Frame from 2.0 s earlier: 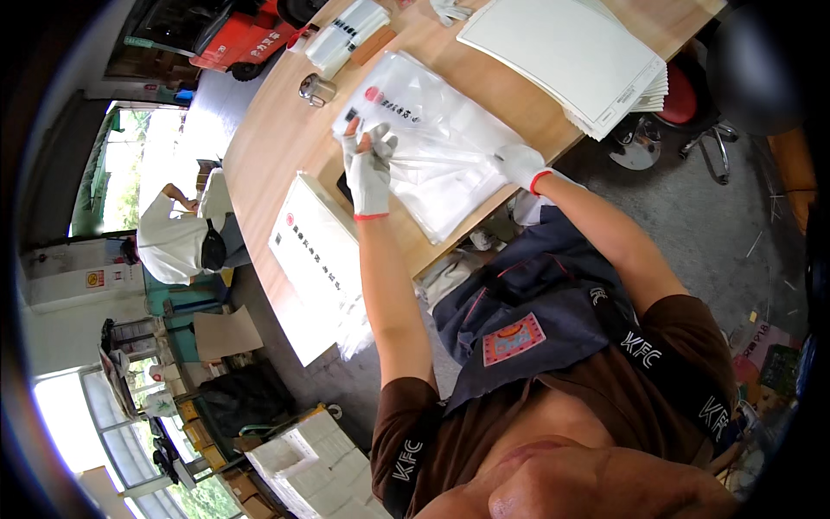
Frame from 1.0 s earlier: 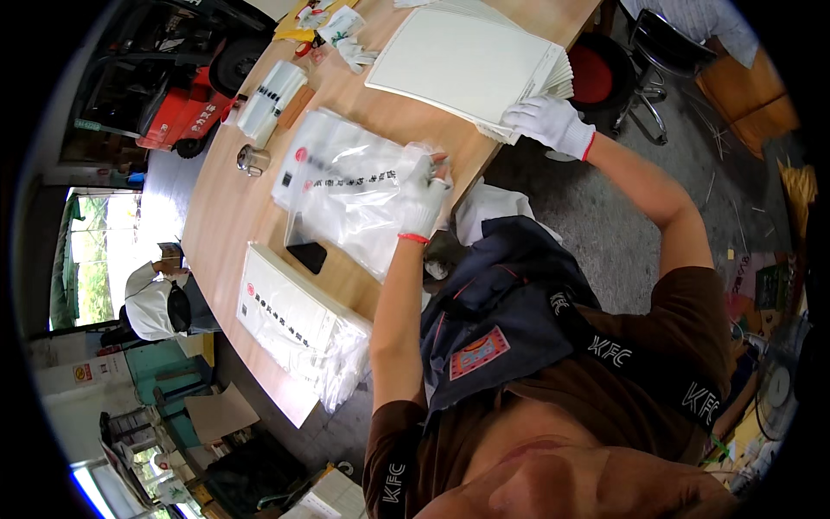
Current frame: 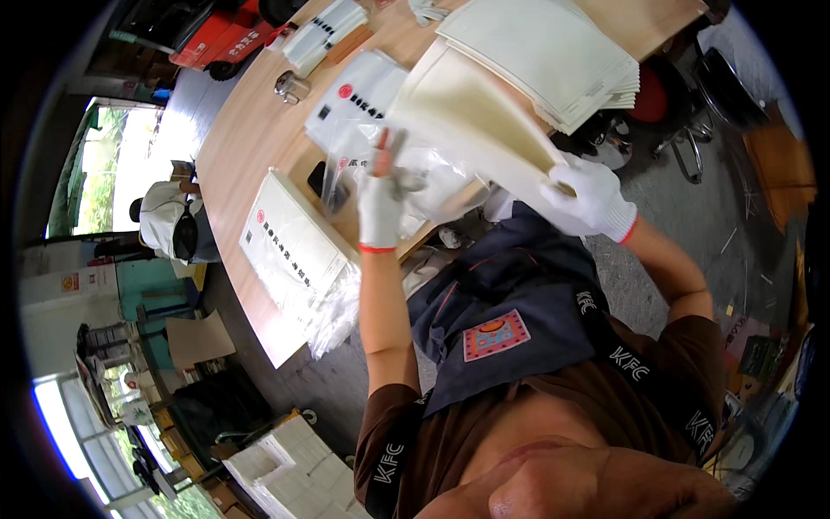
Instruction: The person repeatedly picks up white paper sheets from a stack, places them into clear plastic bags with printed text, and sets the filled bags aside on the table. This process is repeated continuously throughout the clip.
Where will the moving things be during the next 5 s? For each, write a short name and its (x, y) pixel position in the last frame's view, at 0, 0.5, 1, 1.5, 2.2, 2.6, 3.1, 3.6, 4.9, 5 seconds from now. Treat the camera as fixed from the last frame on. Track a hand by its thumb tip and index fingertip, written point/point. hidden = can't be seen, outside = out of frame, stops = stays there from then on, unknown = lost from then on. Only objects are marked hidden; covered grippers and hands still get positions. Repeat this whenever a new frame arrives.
clear printed plastic bag: (402, 175) (395, 172) (412, 172) (439, 203) (435, 185) (334, 224) (303, 255) stops
white paper sheet: (486, 123) (468, 189) (447, 188) (456, 218) (429, 171) (326, 211) (293, 239) stops
clear printed plastic bag: (373, 119) (373, 119) (373, 119) (373, 119) (373, 119) (373, 119) (373, 119) (394, 133) (393, 150) (398, 146)
left hand: (392, 158)/(389, 133) (474, 253)/(490, 235) (470, 205)/(471, 195) (438, 294)/(433, 297) (425, 277)/(414, 272) (327, 306)/(308, 301) (308, 311)/(290, 305) (434, 163)/(434, 163) (465, 170)/(463, 159) (472, 161)/(472, 150)
right hand: (550, 191)/(557, 183) (495, 191)/(494, 188) (485, 240)/(476, 222) (537, 237)/(548, 233) (534, 201)/(538, 201) (411, 232)/(409, 232) (395, 285)/(401, 287) (461, 239)/(463, 243) (547, 150)/(535, 138) (572, 130)/(563, 113)

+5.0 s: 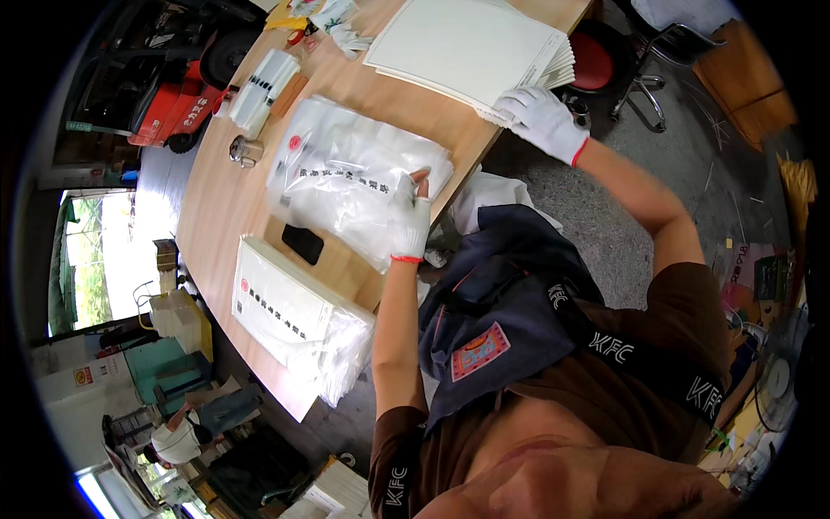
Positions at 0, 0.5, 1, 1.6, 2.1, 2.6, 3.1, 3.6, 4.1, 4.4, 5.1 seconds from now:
clear printed plastic bag: (353, 188) (362, 195) (372, 204) (353, 213) (366, 205) (425, 244) (398, 210) (303, 285) (293, 307) (290, 318) (290, 318)
white paper sheet: (467, 52) (467, 126) (469, 145) (441, 208) (408, 217) (422, 242) (388, 201) (291, 274) (280, 294) (279, 305) (279, 305)
clear printed plastic bag: hidden (332, 159) (332, 159) (332, 159) (332, 159) (332, 159) (332, 159) (332, 159) (332, 159) (346, 184) (365, 193)
left hand: (427, 182)/(425, 172) (433, 165)/(434, 154) (445, 202)/(422, 167) (432, 254)/(429, 240) (437, 237)/(436, 231) (446, 340)/(439, 344) (430, 326)/(424, 326) (315, 360)/(299, 357) (305, 361)/(284, 359) (382, 211)/(377, 202) (302, 184)/(295, 178)
right hand: (516, 123)/(503, 109) (511, 169)/(511, 153) (493, 180)/(491, 168) (450, 203)/(452, 207) (453, 235)/(430, 213) (532, 261)/(542, 256) (521, 233)/(530, 231) (371, 259)/(373, 259) (381, 323)/(382, 318) (434, 289)/(436, 285) (409, 177)/(427, 180)

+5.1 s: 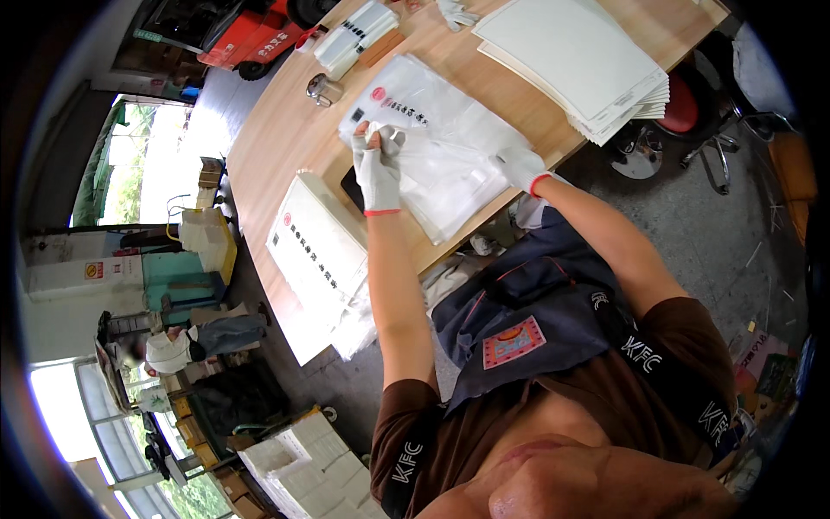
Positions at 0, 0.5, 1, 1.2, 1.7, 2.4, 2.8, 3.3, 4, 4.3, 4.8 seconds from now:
clear printed plastic bag: (441, 162) (469, 172) (454, 153) (462, 160) (448, 186) (427, 223) (407, 194) (417, 179) (435, 191) (453, 182) (486, 232)
white paper sheet: (571, 58) (571, 58) (574, 52) (575, 72) (560, 142) (492, 205) (473, 200) (493, 189) (466, 206) (478, 210) (486, 223)
left hand: (381, 135)/(374, 127) (546, 214)/(558, 198) (521, 144)/(520, 132) (532, 123)/(541, 121) (549, 199)/(529, 156) (402, 189)/(401, 166) (399, 206)/(395, 182) (481, 292)/(493, 278) (523, 247)/(527, 236) (443, 256)/(440, 252) (486, 328)/(484, 329)
right hand: (484, 159)/(499, 167) (487, 193)/(488, 185) (601, 126)/(595, 112) (586, 157)/(585, 146) (567, 176)/(565, 158) (575, 217)/(578, 206) (551, 225)/(557, 214) (545, 206)/(532, 204) (532, 218)/(525, 185) (545, 204)/(554, 198) (585, 279)/(590, 275)

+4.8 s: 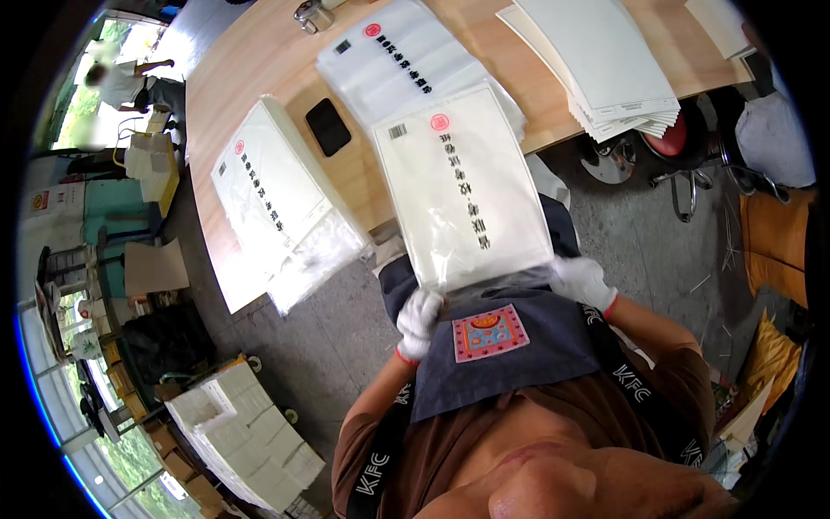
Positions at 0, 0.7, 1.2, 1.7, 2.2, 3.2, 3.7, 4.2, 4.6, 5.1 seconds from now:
clear printed plastic bag: (464, 195) (424, 138) (282, 195) stops
white paper sheet: (462, 186) (420, 125) (273, 177) stops
clear printed plastic bag: (412, 75) (412, 75) (412, 75) (404, 93) (410, 96) (458, 114) (455, 105) (454, 98) (468, 139) (418, 140)
white paper sheet: (597, 54) (597, 54) (597, 54) (597, 54) (597, 54) (597, 54) (597, 47) (561, 119) (559, 112) (495, 167)
left hand: (441, 295)/(439, 297) (395, 212)/(395, 216) (277, 288)/(281, 283) (448, 140)/(440, 135) (447, 108)/(446, 112) (526, 181)/(538, 164) (520, 130)/(523, 121) (511, 129)/(514, 118) (543, 194)/(535, 137) (477, 206)/(478, 156)
right hand: (550, 264)/(554, 261) (489, 182)/(481, 177) (337, 213)/(345, 204) (478, 221)/(476, 220) (474, 127)/(467, 131) (477, 150)/(480, 147) (596, 124)/(598, 109) (601, 167)/(605, 146) (554, 155)/(560, 141) (526, 181)/(534, 174)

